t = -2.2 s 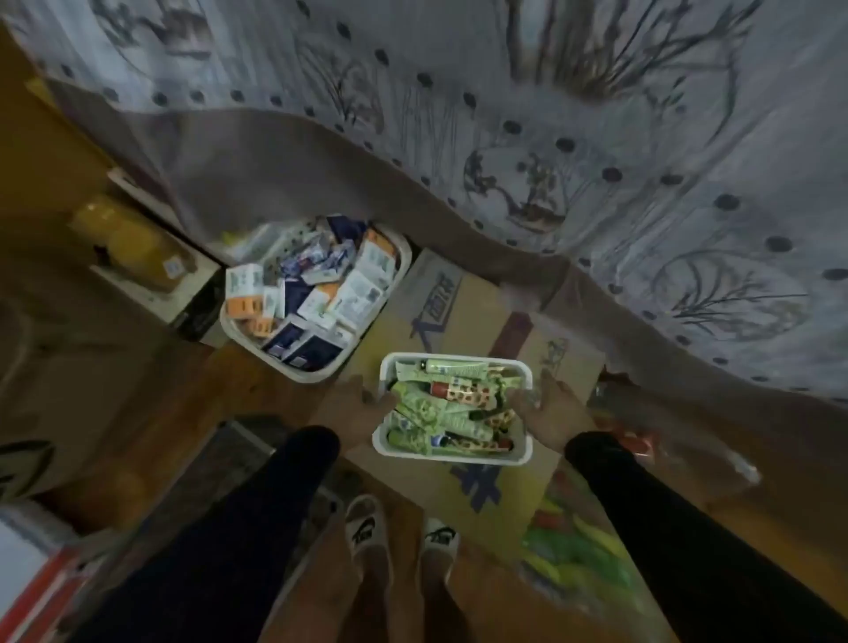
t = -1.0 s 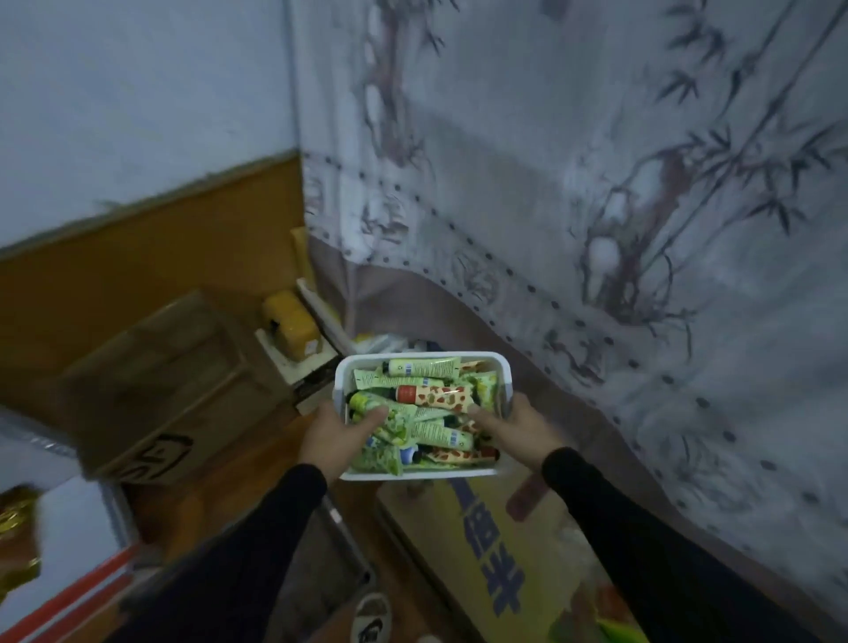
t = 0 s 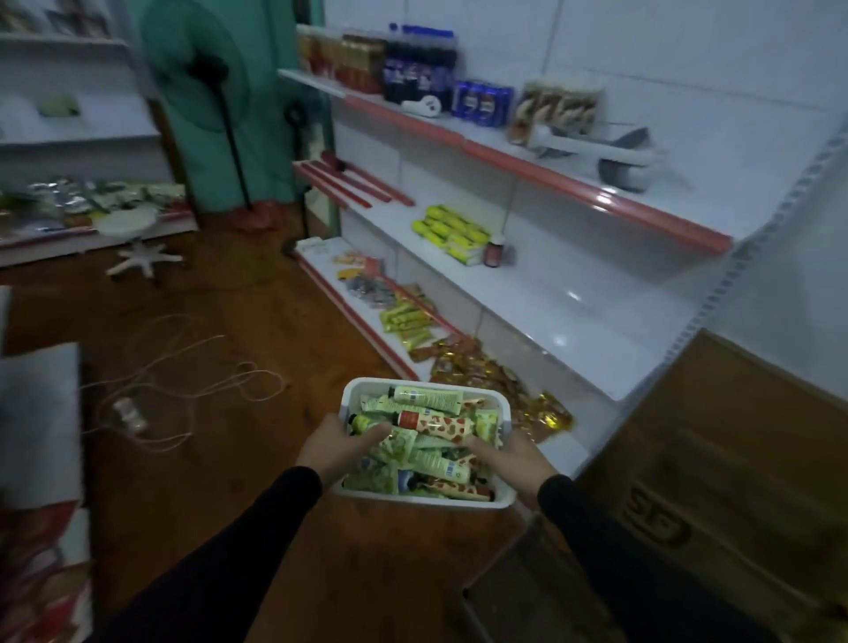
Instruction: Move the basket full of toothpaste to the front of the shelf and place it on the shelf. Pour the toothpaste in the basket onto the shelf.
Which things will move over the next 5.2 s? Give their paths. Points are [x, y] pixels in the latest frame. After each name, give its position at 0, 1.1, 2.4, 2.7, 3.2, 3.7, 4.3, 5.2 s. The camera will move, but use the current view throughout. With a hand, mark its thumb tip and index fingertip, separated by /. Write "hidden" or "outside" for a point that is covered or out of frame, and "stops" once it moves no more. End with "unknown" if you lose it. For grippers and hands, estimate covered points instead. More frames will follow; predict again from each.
white plastic basket: [425, 443] [134, 259] [98, 149] [95, 141] [83, 124] [71, 109] [102, 102] [123, 118]
red-spotted cream tube: [433, 424] [143, 257] [104, 155] [101, 148] [88, 131] [79, 117] [109, 109] [126, 114]
left hand: [390, 426]/[367, 437] [99, 251]/[93, 276] [75, 138]/[75, 155] [75, 130]/[74, 143] [62, 108]/[59, 128] [54, 99]/[50, 109] [86, 89]/[81, 105] [109, 110]/[105, 112]
right hand: [459, 434]/[471, 434] [148, 239]/[165, 253] [108, 138]/[120, 154] [104, 132]/[117, 146] [91, 113]/[109, 131] [77, 96]/[100, 116] [111, 94]/[127, 104] [131, 108]/[145, 117]

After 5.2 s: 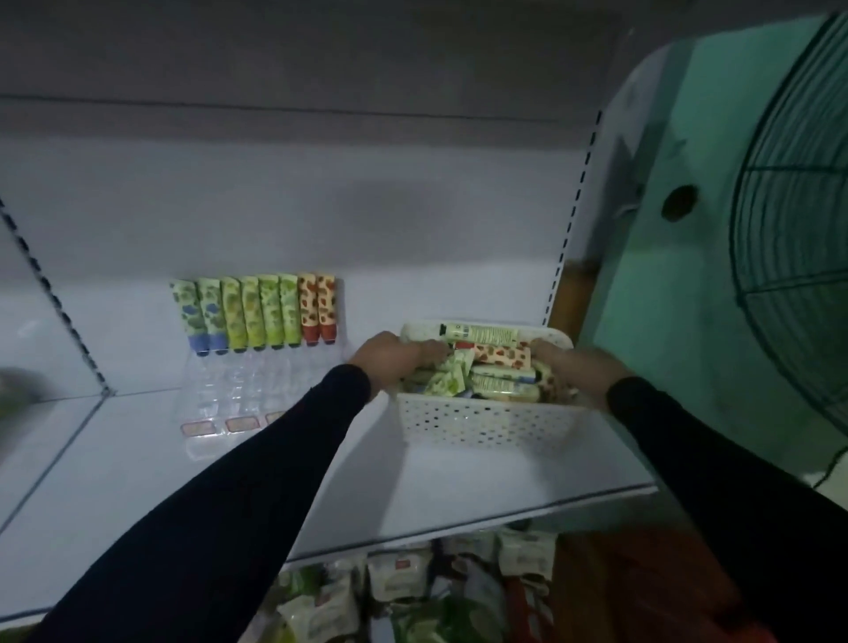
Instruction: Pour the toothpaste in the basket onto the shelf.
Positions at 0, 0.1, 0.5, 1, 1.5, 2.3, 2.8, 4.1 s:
white plastic basket: [486, 384] [487, 387] [486, 383] [537, 361] [561, 365] [545, 364] [528, 362] [540, 352]
red-spotted cream tube: [493, 354] [495, 357] [494, 354] [545, 332] [566, 343] [505, 431] [422, 452] [422, 452]
left hand: [442, 352]/[425, 367] [444, 353]/[426, 369] [438, 351]/[395, 342] [494, 334]/[461, 323] [532, 333]/[482, 303] [526, 356]/[469, 302] [498, 375]/[452, 309] [436, 439]/[417, 399]
right hand: [531, 338]/[554, 363] [532, 340]/[554, 363] [542, 349]/[543, 370] [591, 336]/[591, 353] [614, 355]/[640, 365] [567, 394]/[639, 372] [531, 413]/[609, 380] [486, 439]/[482, 407]

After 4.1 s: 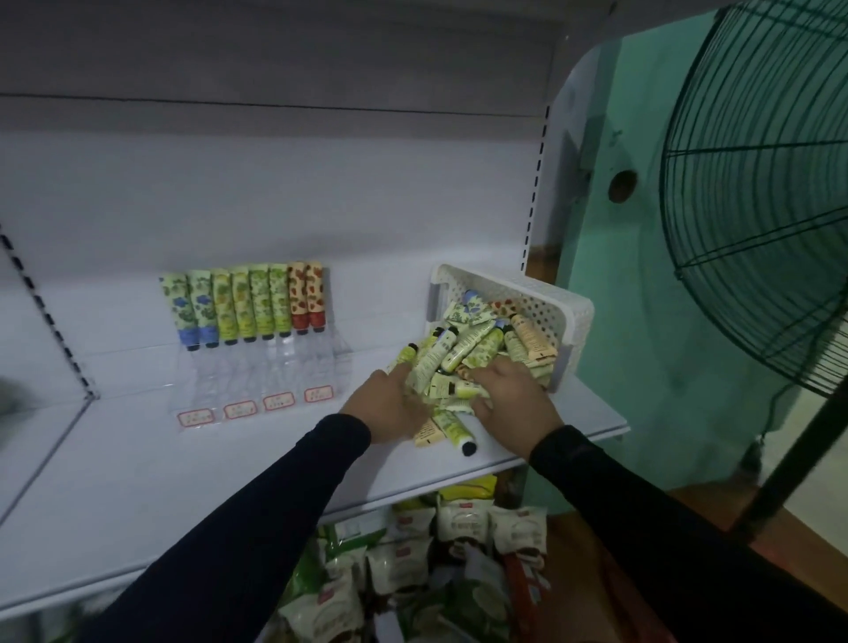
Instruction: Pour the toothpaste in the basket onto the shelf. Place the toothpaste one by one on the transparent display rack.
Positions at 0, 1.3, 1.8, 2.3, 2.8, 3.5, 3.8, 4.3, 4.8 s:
red-spotted cream tube: [428, 432] [369, 411] [372, 355] [287, 375] [245, 367] [136, 362] [123, 367] [132, 372] [142, 374]
green patterned tube: hidden [442, 358] [422, 323] [358, 348] [313, 372] [286, 312] [281, 304] [267, 300] [258, 312]
blue-flowered green tube: hidden hidden [397, 344] [302, 349] [256, 345] [147, 338] [133, 345] [139, 352] [149, 356]
left hand: [431, 403]/[409, 373] [380, 403]/[375, 402] [412, 365]/[385, 348] [328, 365]/[319, 363] [290, 356]/[277, 348] [177, 343]/[167, 345] [165, 350]/[144, 351] [172, 358]/[149, 358] [179, 363]/[158, 363]
right hand: [477, 398]/[470, 373] [452, 380]/[457, 374] [396, 327]/[412, 328] [372, 329]/[372, 329] [305, 380]/[311, 376] [275, 299]/[310, 312] [273, 294]/[297, 303] [269, 277]/[289, 302] [256, 292]/[271, 304]

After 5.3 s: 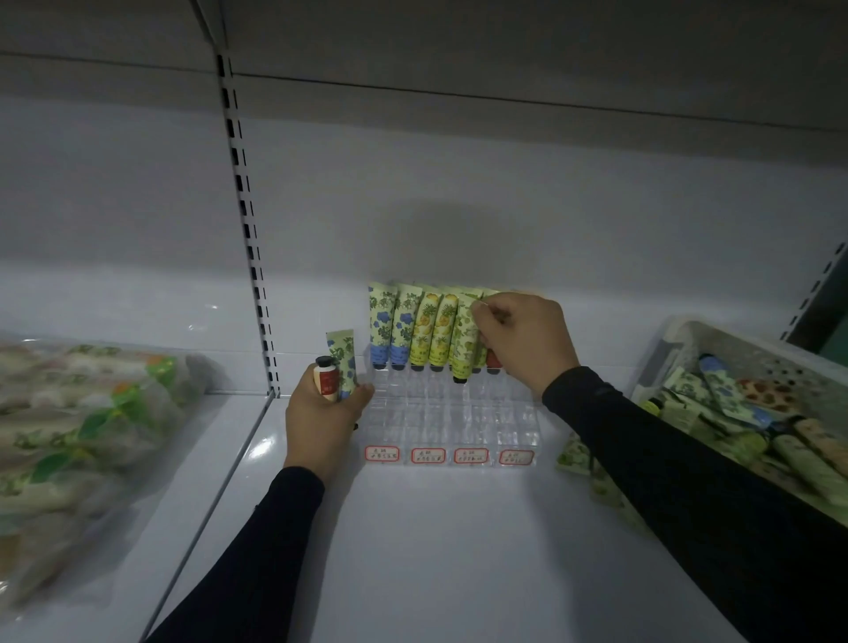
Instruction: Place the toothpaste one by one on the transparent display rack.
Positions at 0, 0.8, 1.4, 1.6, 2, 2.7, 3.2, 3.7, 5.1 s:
blue-flowered green tube: [344, 370] [343, 370] [343, 370] [342, 371] [343, 371] [342, 371] [341, 371] [342, 369] [448, 352]
left hand: [368, 384]/[354, 377] [369, 383]/[354, 379] [369, 384]/[354, 381] [369, 384]/[354, 381] [369, 383]/[354, 378] [368, 383]/[354, 381] [369, 382]/[355, 381] [369, 384]/[354, 380] [364, 367]/[351, 378]

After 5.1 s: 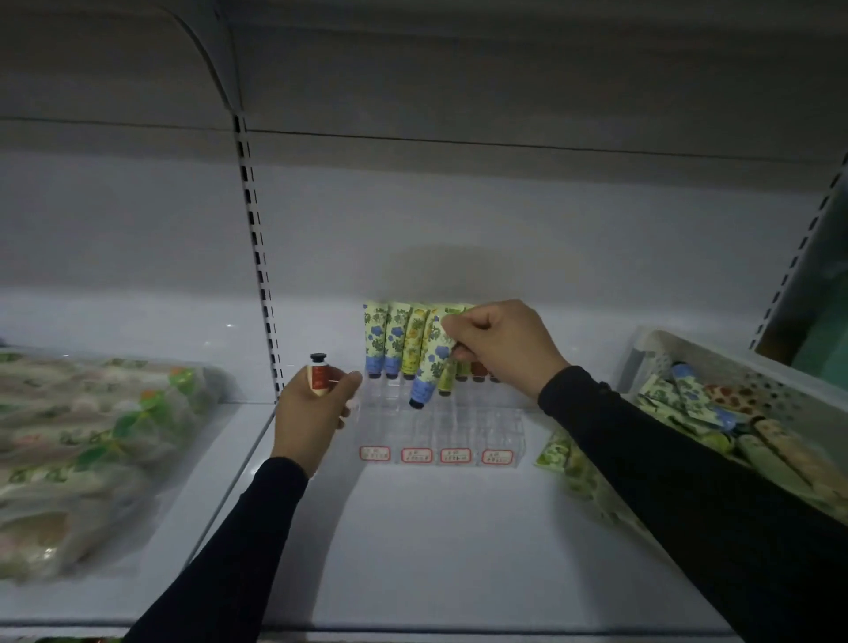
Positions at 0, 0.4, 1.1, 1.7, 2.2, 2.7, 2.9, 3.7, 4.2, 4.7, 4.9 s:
red-spotted cream tube: [319, 383] [331, 393] [334, 408] [334, 407] [333, 405] [324, 404] [314, 405] [480, 374] [530, 360] [507, 344] [496, 347]
blue-flowered green tube: [432, 361] [398, 341] [376, 355] stops
left hand: [358, 375]/[347, 385] [359, 396]/[354, 393] [359, 399]/[358, 393] [359, 398]/[359, 392] [360, 399]/[360, 394] [350, 396]/[350, 402] [326, 375]/[326, 385] [461, 394]/[452, 388] [421, 445]/[363, 412] [405, 469]/[370, 444] [405, 469]/[369, 442]
right hand: [448, 317]/[451, 344] [407, 302]/[419, 331] [374, 315]/[397, 344] [371, 318]/[400, 338] [365, 319]/[403, 340] [375, 300]/[420, 334] [388, 327]/[428, 361] [500, 362]/[492, 368] [548, 328]/[544, 335] [522, 313]/[515, 327] [511, 315]/[506, 331]

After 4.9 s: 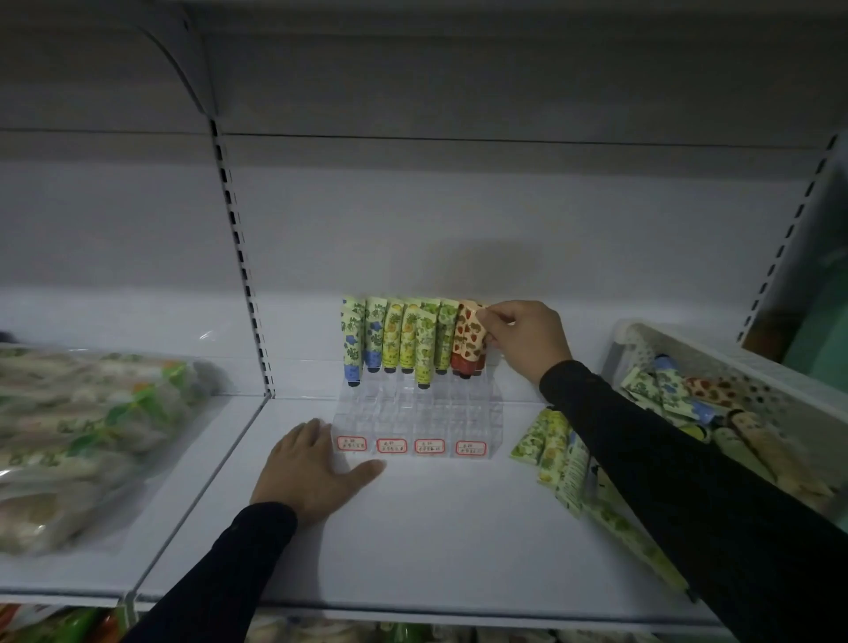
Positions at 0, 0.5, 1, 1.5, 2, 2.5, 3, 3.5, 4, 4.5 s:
right hand: [483, 308]/[480, 325] [474, 310]/[474, 328] [466, 314]/[469, 333] [471, 315]/[476, 341] [468, 315]/[475, 339] [470, 317]/[486, 346] [472, 319]/[491, 344] [473, 318]/[493, 343] [469, 313]/[488, 341] [469, 313]/[498, 353]

